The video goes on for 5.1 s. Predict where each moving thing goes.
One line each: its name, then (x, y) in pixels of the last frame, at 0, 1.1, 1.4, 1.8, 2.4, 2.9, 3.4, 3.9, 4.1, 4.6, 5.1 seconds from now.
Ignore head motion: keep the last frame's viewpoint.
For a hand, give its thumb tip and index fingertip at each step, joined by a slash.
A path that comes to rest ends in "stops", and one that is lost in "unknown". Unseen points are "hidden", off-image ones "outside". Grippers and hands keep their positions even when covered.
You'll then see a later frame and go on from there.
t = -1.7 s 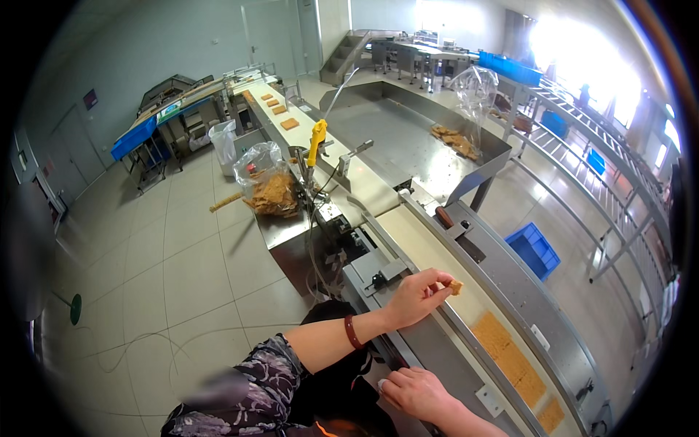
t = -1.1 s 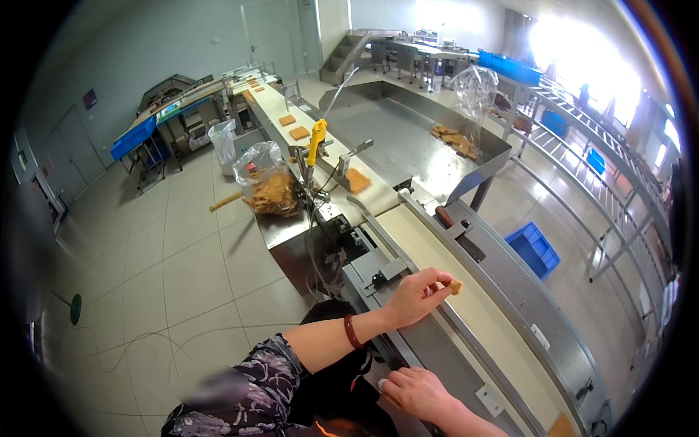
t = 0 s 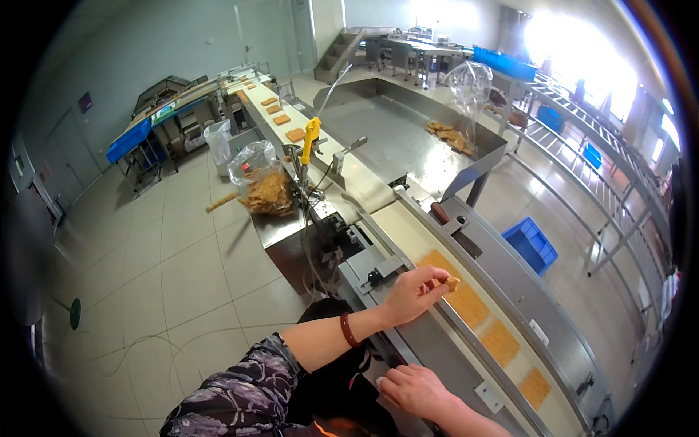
small broken cracker piece: (452, 284) (452, 283) (446, 270) (427, 245) (432, 248) (437, 251) (430, 246) (425, 245) stops
left hand: (445, 288)/(447, 279) (444, 288)/(446, 277) (435, 274)/(437, 264) (420, 248)/(422, 241) (426, 251)/(426, 242) (432, 255)/(434, 249) (425, 250)/(427, 243) (421, 248)/(422, 242) stops
right hand: (383, 390)/(387, 387) (383, 390)/(388, 389) (417, 361)/(419, 357) (469, 305)/(489, 303) (503, 314)/(508, 314) (504, 303)/(508, 305) (511, 302)/(511, 302) (506, 303)/(507, 303) stops

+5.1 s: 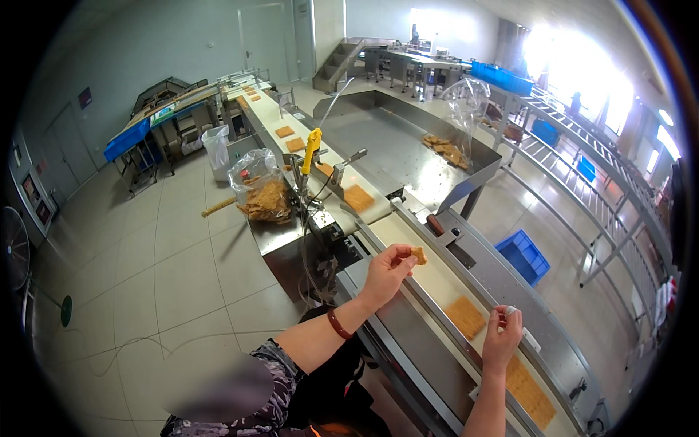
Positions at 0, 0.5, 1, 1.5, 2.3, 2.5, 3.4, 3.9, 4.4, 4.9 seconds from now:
square golden cracker: hidden hidden hidden hidden hidden hidden hidden hidden (398, 238) (466, 316)
right hand: (496, 313)/(497, 313) (496, 313)/(496, 314) (496, 312)/(496, 312) (495, 313)/(495, 313) (493, 313)/(493, 315) (493, 313)/(493, 315) (492, 312)/(492, 315) (492, 313)/(492, 314) (490, 313)/(491, 314) (472, 316)/(490, 316)

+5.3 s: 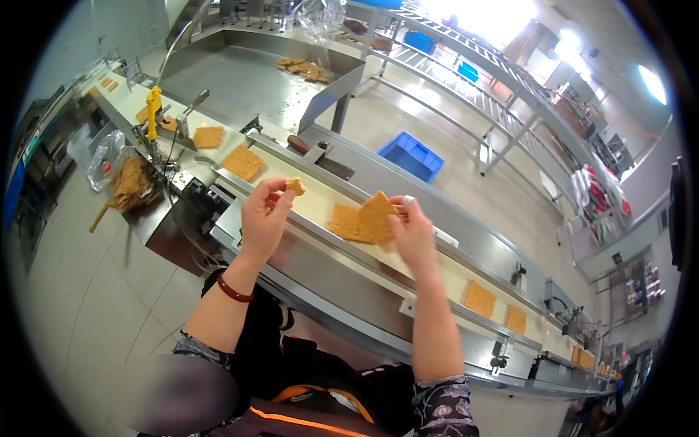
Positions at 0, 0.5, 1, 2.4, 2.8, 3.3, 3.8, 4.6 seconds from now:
small broken cracker piece: (295, 186) (292, 183) (272, 180) (268, 171) (279, 171) (287, 180) (271, 176) (290, 184)
square golden cracker: (377, 215) (448, 263) (535, 308) hidden hidden hidden hidden hidden
left hand: (290, 193)/(289, 183) (286, 188)/(285, 178) (265, 186)/(267, 175) (263, 174)/(262, 166) (275, 177)/(275, 170) (284, 187)/(283, 179) (267, 183)/(266, 174) (285, 189)/(286, 182)
right hand: (386, 218)/(392, 202) (460, 257)/(458, 248) (525, 307)/(535, 301) (490, 284)/(489, 280) (438, 225)/(446, 233) (430, 223)/(429, 223) (396, 227)/(402, 223) (391, 228)/(396, 228)

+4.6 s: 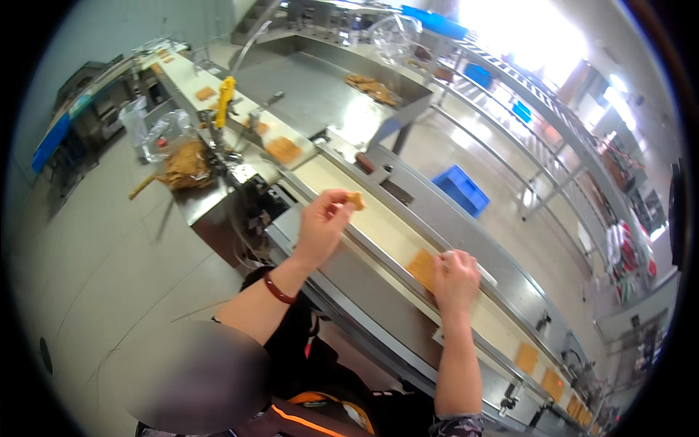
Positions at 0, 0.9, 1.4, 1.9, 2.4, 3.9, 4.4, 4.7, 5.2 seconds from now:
small broken cracker piece: (356, 200) (364, 207) (376, 214) (374, 214) (373, 215) (349, 193) (354, 197) (377, 215) (384, 221)
square golden cracker: hidden hidden hidden hidden hidden (462, 291) (510, 306) (424, 264) (518, 352)
left hand: (350, 204)/(352, 197) (359, 212)/(361, 204) (372, 222)/(371, 212) (368, 223)/(367, 211) (366, 222)/(366, 213) (344, 200)/(348, 194) (352, 202)/(357, 196) (372, 222)/(375, 216) (378, 229)/(379, 218)
right hand: (439, 260)/(443, 260) (453, 256)/(453, 259) (455, 256)/(455, 260) (454, 257)/(453, 261) (451, 257)/(452, 259) (455, 291)/(471, 277) (524, 307)/(530, 300) (442, 258)/(442, 254) (473, 261)/(467, 264)

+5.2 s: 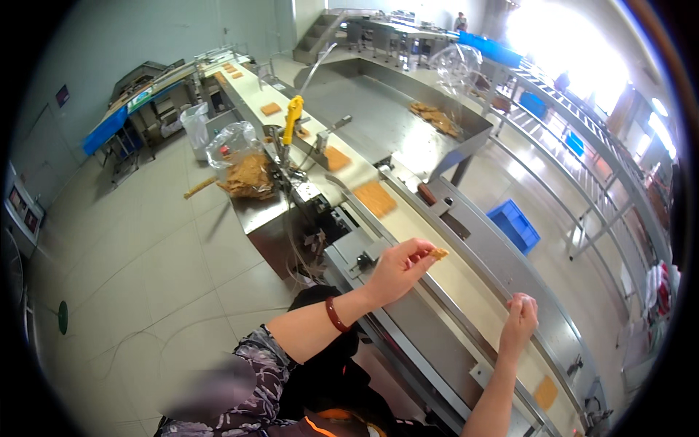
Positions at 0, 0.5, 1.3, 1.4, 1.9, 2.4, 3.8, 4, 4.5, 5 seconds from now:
small broken cracker piece: (439, 252) (440, 259) (412, 242) (411, 245) (433, 255) (439, 256) (412, 226) (412, 228) (424, 242) (434, 252)
square golden cracker: hidden hidden hidden hidden hidden hidden (475, 302) (482, 303) (475, 289) (497, 336)
left hand: (432, 260)/(435, 249) (434, 264)/(432, 255) (404, 246)/(411, 238) (405, 248)/(409, 241) (426, 260)/(428, 253) (433, 263)/(433, 254) (406, 233)/(407, 224) (408, 235)/(408, 229) (419, 248)/(419, 240) (427, 258)/(427, 251)
right hand: (518, 298)/(512, 301) (516, 296)/(510, 298) (520, 283)/(516, 286) (512, 288)/(512, 287) (516, 295)/(513, 295) (517, 294)/(513, 295) (479, 297)/(501, 299) (484, 300)/(501, 300) (490, 286)/(492, 275) (517, 302)/(517, 307)

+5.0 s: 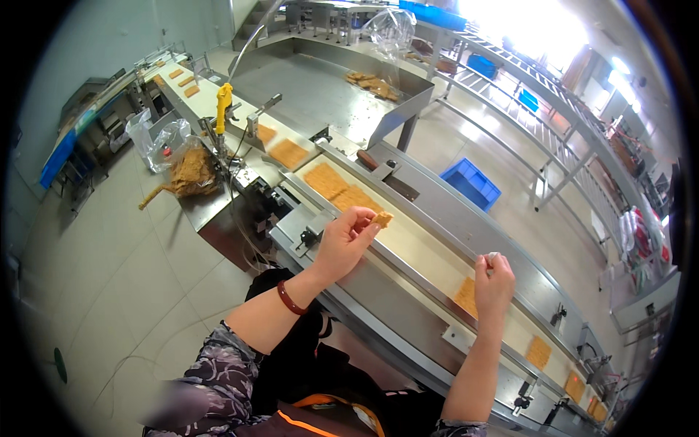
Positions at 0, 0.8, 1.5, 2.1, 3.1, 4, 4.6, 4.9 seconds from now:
small broken cracker piece: (382, 219) (381, 215) (401, 396) hidden hidden hidden hidden hidden
square golden cracker: hidden hidden (289, 152) (405, 233) (373, 198) (458, 286) hidden hidden
left hand: (376, 226)/(374, 218) (376, 226)/(373, 218) (381, 366)/(385, 366) (396, 236)/(370, 219) (355, 176)/(348, 169) (329, 177)/(327, 184) (345, 190)/(342, 190) (343, 192)/(340, 188)
right hand: (481, 259)/(483, 263) (480, 253)/(479, 257) (475, 255)/(474, 258) (433, 260)/(457, 262) (510, 275)/(514, 279) (489, 257)/(490, 253) (490, 258)/(488, 257) (474, 260)/(477, 256)

